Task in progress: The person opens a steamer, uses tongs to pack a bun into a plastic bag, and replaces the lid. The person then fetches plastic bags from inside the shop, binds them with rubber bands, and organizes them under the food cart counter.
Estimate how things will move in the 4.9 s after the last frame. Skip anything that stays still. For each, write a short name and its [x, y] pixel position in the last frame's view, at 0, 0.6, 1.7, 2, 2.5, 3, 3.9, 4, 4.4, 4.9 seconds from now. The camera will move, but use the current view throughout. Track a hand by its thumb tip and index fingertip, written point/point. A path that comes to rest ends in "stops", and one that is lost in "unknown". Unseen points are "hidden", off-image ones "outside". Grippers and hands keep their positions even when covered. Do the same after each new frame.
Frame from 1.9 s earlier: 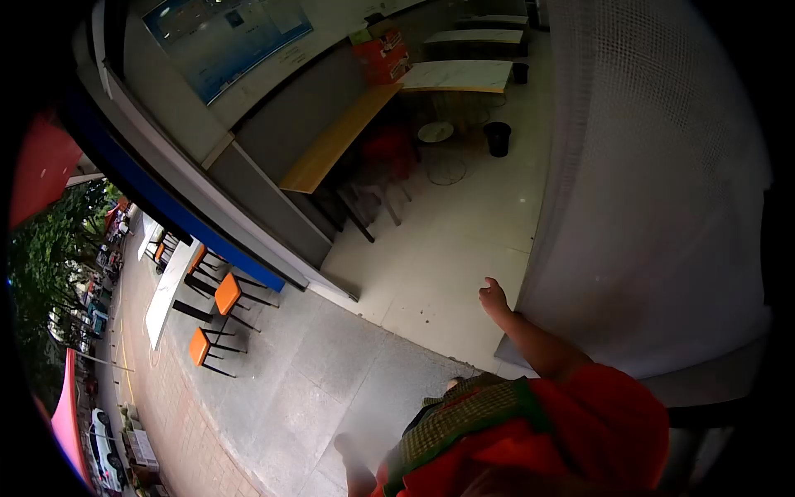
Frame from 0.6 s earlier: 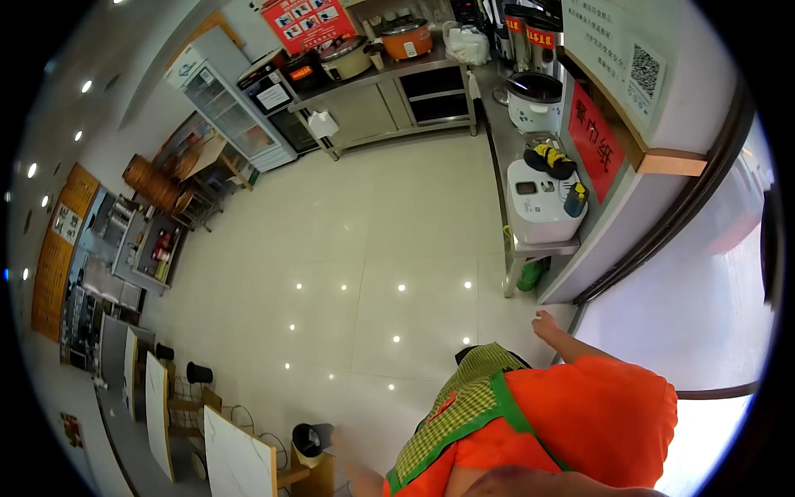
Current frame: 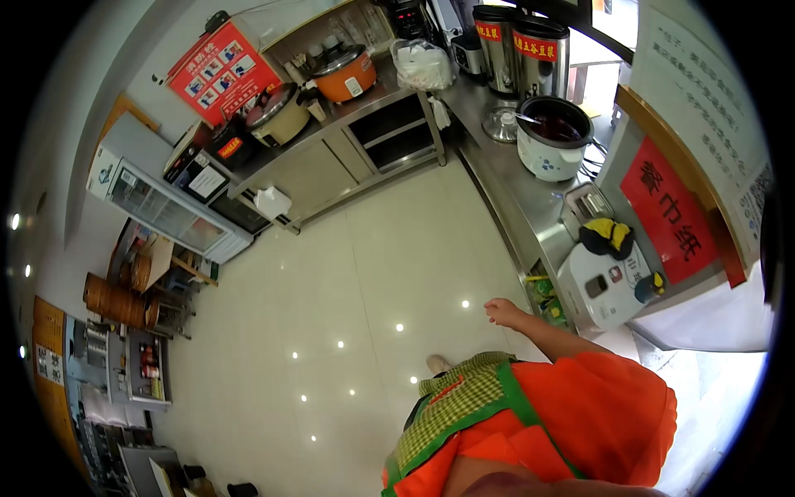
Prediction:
bundle of white plastic bags: hidden hidden [412, 50] [393, 28] [413, 114] [425, 250] outside outside hidden hidden
left hand: [392, 433]/[374, 429] [335, 185]/[326, 181] [407, 60]/[408, 57] [383, 34]/[385, 31] [386, 108]/[397, 107] [390, 229]/[392, 228] outside unknown
right hand: [487, 310]/[485, 308] [450, 194]/[451, 196] [431, 116]/[436, 121] [418, 102]/[424, 106] [394, 119]/[405, 118] [391, 236]/[417, 238] outside outside unknown

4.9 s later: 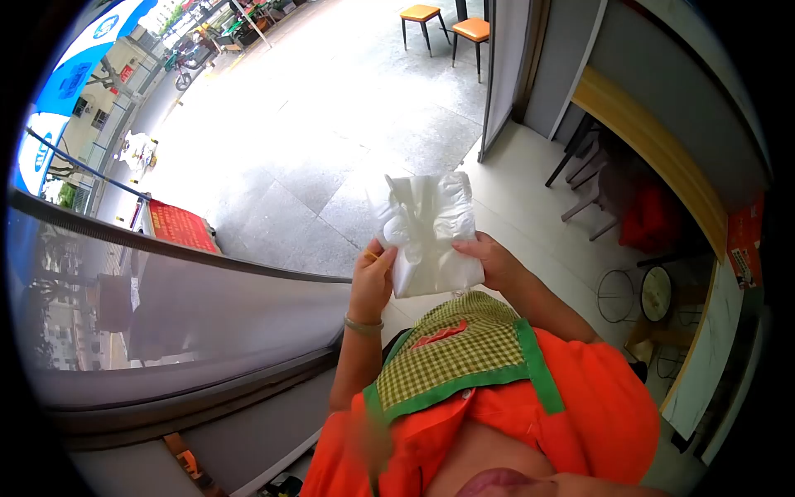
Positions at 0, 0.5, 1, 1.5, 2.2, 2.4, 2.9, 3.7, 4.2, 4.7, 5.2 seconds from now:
bundle of white plastic bags: [429, 234] [292, 130] [212, 152] [167, 222] [129, 296] [123, 317] [124, 362] [131, 359] [137, 353] stops
left hand: [394, 248]/[399, 230] [273, 152]/[281, 148] [195, 183]/[197, 181] [160, 253]/[160, 253] [125, 312]/[126, 310] [124, 336]/[125, 334] [128, 377]/[128, 376] [132, 359]/[133, 360] [138, 351]/[139, 352] stops
right hand: [455, 244]/[439, 237] [309, 136]/[306, 140] [234, 140]/[232, 146] [184, 206]/[185, 212] [133, 290]/[135, 295] [125, 311]/[128, 315] [124, 355]/[128, 355] [134, 357]/[136, 357] [138, 349]/[140, 348] stops

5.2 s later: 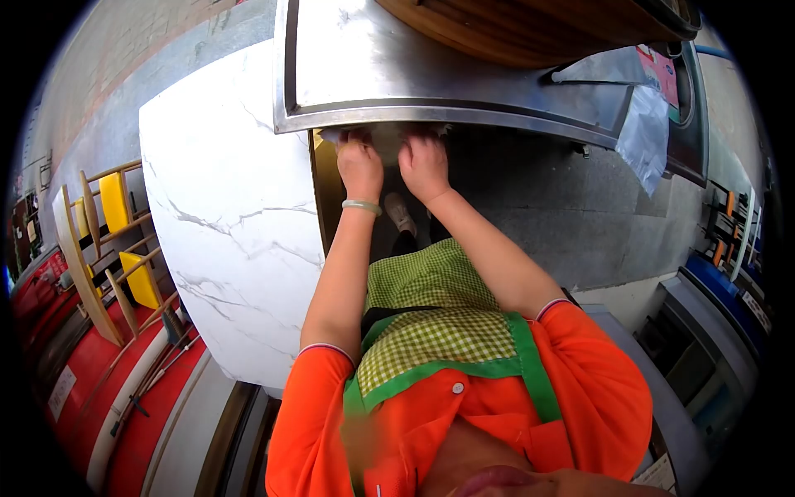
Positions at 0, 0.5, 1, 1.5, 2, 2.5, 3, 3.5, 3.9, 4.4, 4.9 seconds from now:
thin rubber band: hidden hidden [387, 169] [381, 165] [387, 149] hidden hidden hidden hidden hidden hidden
left hand: [370, 139]/[371, 132] [384, 149]/[386, 139] [360, 164]/[369, 167] [377, 159]/[386, 163] [367, 136]/[375, 136] [372, 130]/[377, 129] [370, 122]/[374, 122] [372, 128]/[371, 126] [372, 126]/[372, 123] stops
right hand: [403, 145]/[404, 132] [394, 153]/[389, 145] [395, 177]/[403, 179] [385, 171]/[385, 168] [394, 134]/[390, 135] [400, 122]/[400, 118] [400, 119]/[403, 108] [398, 125]/[400, 118] [394, 127]/[396, 119] [400, 119]/[403, 110] [397, 122]/[400, 112]

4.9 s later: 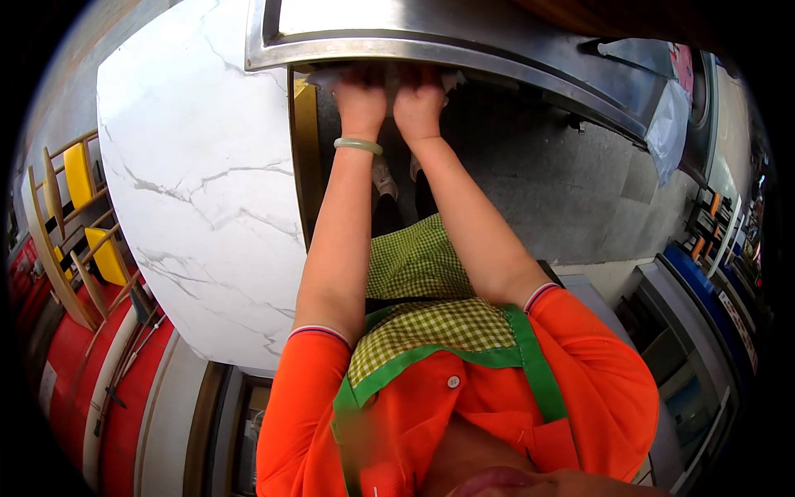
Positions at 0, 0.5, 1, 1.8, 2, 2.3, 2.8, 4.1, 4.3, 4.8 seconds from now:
bundle of white plastic bags: [391, 81] [392, 81] [393, 87] [393, 89] [387, 83] [388, 85] [388, 87] [361, 75] [360, 75] [354, 74]
left hand: [376, 64]/[376, 64] [377, 65]/[373, 63] [380, 70]/[380, 68] [384, 74]/[374, 66] [383, 68]/[374, 64] [380, 71]/[378, 69] [376, 69]/[378, 69] [392, 80]/[391, 74] [391, 82]/[390, 77] [379, 76]/[381, 73]
right hand: [407, 66]/[411, 55] [406, 63]/[412, 52] [404, 67]/[407, 62] [393, 75]/[399, 65] [392, 69]/[398, 64] [394, 68]/[404, 62] [392, 69]/[396, 60] [393, 69]/[398, 62] [394, 68]/[399, 61] [392, 79]/[393, 70]

